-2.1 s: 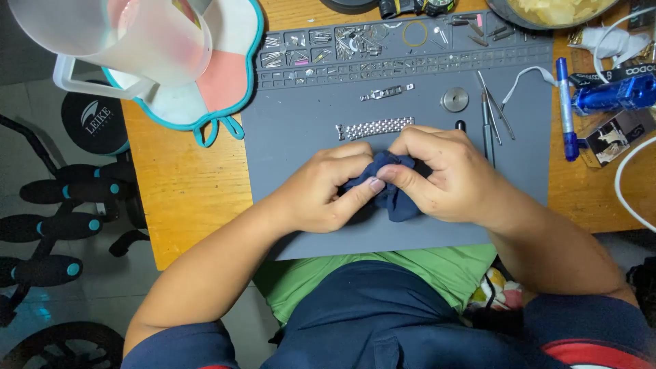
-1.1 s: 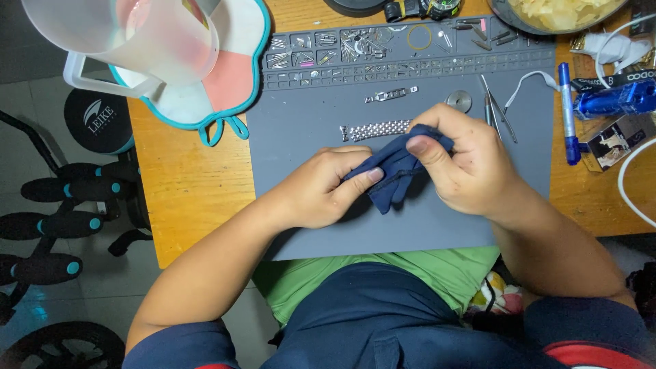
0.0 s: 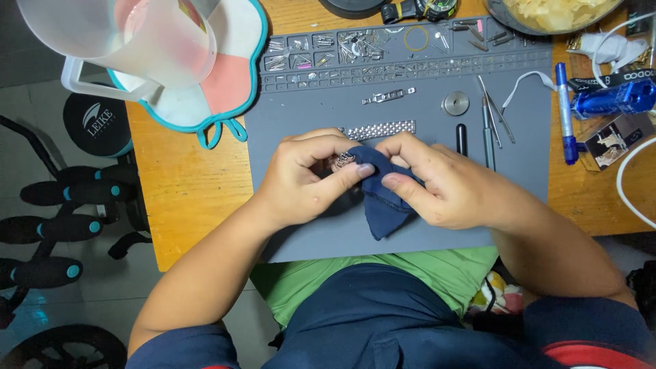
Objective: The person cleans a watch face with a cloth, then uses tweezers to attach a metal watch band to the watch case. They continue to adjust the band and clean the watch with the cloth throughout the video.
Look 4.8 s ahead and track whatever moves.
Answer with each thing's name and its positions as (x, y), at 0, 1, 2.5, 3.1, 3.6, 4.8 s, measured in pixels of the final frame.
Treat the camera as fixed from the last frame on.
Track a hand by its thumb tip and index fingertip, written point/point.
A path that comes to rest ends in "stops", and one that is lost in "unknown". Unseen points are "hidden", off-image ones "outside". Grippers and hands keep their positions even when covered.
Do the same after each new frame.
dark blue cleaning cloth: (385, 195) (405, 176) (383, 189) (411, 165) (427, 139) (383, 161)
silver metal watch band half: (343, 161) (408, 136) (371, 153) (367, 143) (355, 131) (323, 113)
left hand: (369, 169)/(368, 160) (351, 148)/(366, 130) (361, 153)/(372, 151) (340, 135)/(332, 145) (335, 121)/(329, 136) (369, 164)/(372, 157)
right hand: (387, 179)/(377, 164) (400, 147)/(400, 153) (388, 167)/(379, 105) (411, 136)/(391, 123) (440, 100)/(421, 90) (407, 171)/(376, 119)

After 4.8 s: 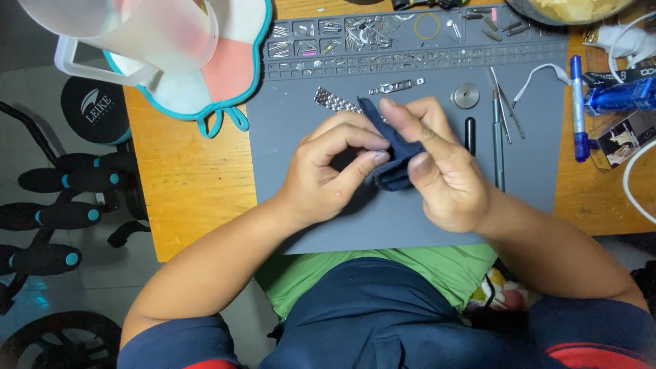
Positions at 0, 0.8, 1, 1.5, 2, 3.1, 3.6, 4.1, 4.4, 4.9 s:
dark blue cleaning cloth: (395, 152) (406, 179) (411, 175) (419, 170) (412, 168) (405, 165) (404, 160) (404, 162) (415, 163) (410, 169)
left hand: (380, 154)/(383, 147) (385, 158)/(395, 141) (384, 158)/(398, 119) (364, 134)/(379, 106) (363, 131)/(379, 112) (359, 134)/(375, 120) (356, 133)/(374, 119) (356, 132)/(375, 121) (358, 133)/(373, 122) (370, 154)/(375, 155)
right hand: (420, 162)/(388, 107) (395, 137)/(392, 168) (397, 124)/(394, 153) (417, 120)/(419, 143) (402, 133)/(405, 130) (413, 127)/(409, 146) (416, 120)/(394, 101) (405, 130)/(404, 127) (420, 116)/(410, 146) (405, 127)/(402, 147)

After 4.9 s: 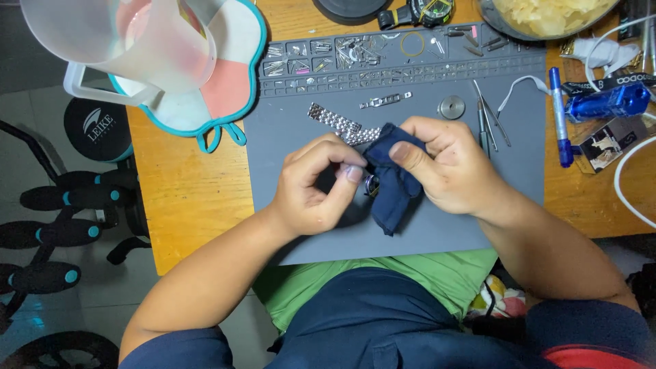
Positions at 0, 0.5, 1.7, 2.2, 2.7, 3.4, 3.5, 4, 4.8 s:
dark blue cleaning cloth: (393, 179) (394, 189) (377, 195) (348, 191) (482, 134) (477, 125) stops
silver metal watch band half: (334, 119) (334, 119) (334, 119) (334, 119) (334, 119) (317, 110) (321, 111) (386, 134) (390, 161)
left hand: (357, 166)/(363, 167) (356, 156)/(363, 143) (364, 167)/(357, 169) (358, 174)/(348, 167) (302, 102)/(298, 88) (269, 84)/(267, 88) (274, 89)/(269, 90) (351, 149)/(353, 142) (364, 164)/(365, 163)
right hand: (390, 141)/(388, 159) (383, 141)/(386, 157) (375, 139)/(377, 161) (380, 173)/(363, 160) (507, 131)/(508, 123) (308, 128)/(288, 83) (312, 123)/(288, 79) (385, 146)/(404, 96) (374, 165)/(384, 144)

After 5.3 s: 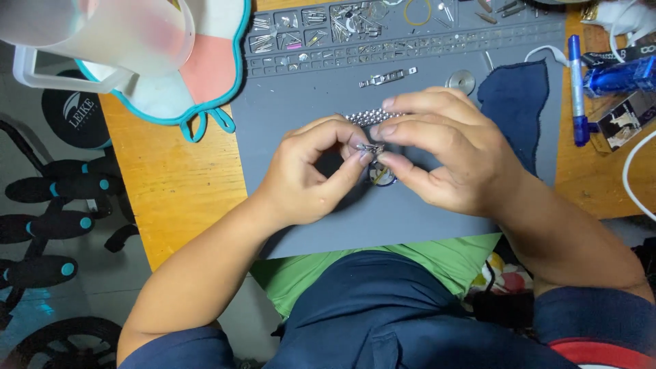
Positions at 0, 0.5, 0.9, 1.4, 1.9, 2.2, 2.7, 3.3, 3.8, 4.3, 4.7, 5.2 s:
dark blue cleaning cloth: (515, 108) (502, 129) (523, 128) hidden hidden hidden (539, 94) stops
silver metal watch band half: (369, 150) (385, 94) (400, 138) (405, 135) (409, 132) (408, 135) (405, 136) (405, 137) (398, 123) (392, 122) (391, 123) (385, 126)
metal tweezers: (489, 59) (489, 59) (489, 59) (506, 65) (508, 26) (496, 16) (478, 6) (466, 10) (432, 179) (406, 194) (401, 194) (402, 199)
left hand: (368, 152)/(363, 154) (369, 127)/(362, 128) (371, 136)/(367, 136) (375, 139)/(370, 139) (375, 141)/(371, 144) (375, 143)/(369, 143) (372, 142)/(367, 145) (372, 146)/(367, 148) (368, 140)/(363, 140) (362, 139)/(359, 140) stops
right hand: (381, 151)/(389, 131) (491, 102)/(488, 88) (524, 92)/(513, 77) (501, 76)/(519, 53) (520, 21)/(522, 17) (497, 38)/(512, 28) (476, 9)/outside (469, 12)/(467, 5) (429, 145)/(431, 155) (403, 175)/(404, 178) (399, 177)/(400, 181) (401, 158)/(398, 181)

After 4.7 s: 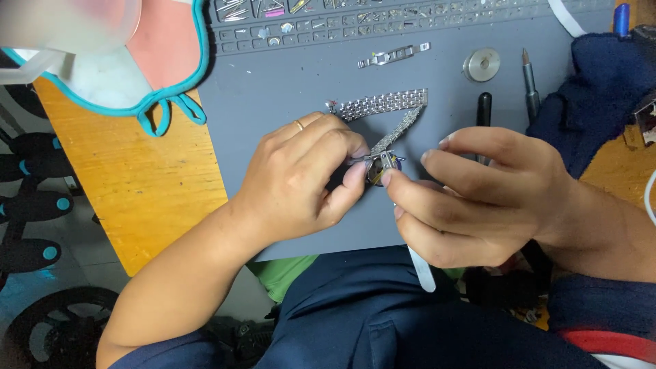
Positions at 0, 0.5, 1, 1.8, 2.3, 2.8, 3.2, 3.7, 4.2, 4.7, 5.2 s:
silver metal watch band half: (398, 130) (389, 134) (383, 137) (382, 142) (386, 147) (383, 147) (382, 148) (379, 146) (376, 154) (377, 155) (376, 159)
metal tweezers: (409, 228) (409, 232) (403, 235) (423, 244) (436, 222) (425, 228) (428, 229) (494, 142) (492, 146) (491, 152) (481, 162)
right hand: (408, 209)/(408, 214) (411, 183)/(405, 213) (410, 197)/(395, 215) (406, 210)/(403, 216) (409, 190)/(416, 186) (416, 200)/(405, 196) (410, 198)/(404, 198) (438, 154)/(464, 134) (431, 153)/(457, 141) (427, 164)/(454, 142) (420, 168)/(446, 153)

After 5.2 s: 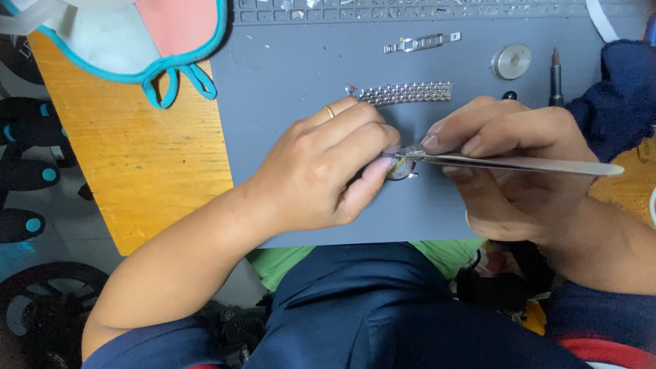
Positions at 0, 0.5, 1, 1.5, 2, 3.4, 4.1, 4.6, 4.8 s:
silver metal watch band half: (409, 152) (414, 150) (420, 160) (440, 145) (424, 127) (550, 109) (577, 91) (578, 80) (583, 70)
metal tweezers: (515, 163) (515, 163) (519, 190) (551, 53) (474, 55) stops
left hand: (390, 154)/(391, 149) (392, 156)/(394, 152) (398, 162)/(406, 158) (391, 150)/(395, 148) (396, 146)/(391, 143) outside unknown
right hand: (451, 164)/(483, 151) (456, 166)/(486, 151) (456, 193)/(486, 170) (540, 87)/(555, 60) (406, 179)/(438, 103) (523, 115)/(558, 80) (549, 95)/(599, 64) (552, 90)/(600, 47) (544, 81)/(591, 36)

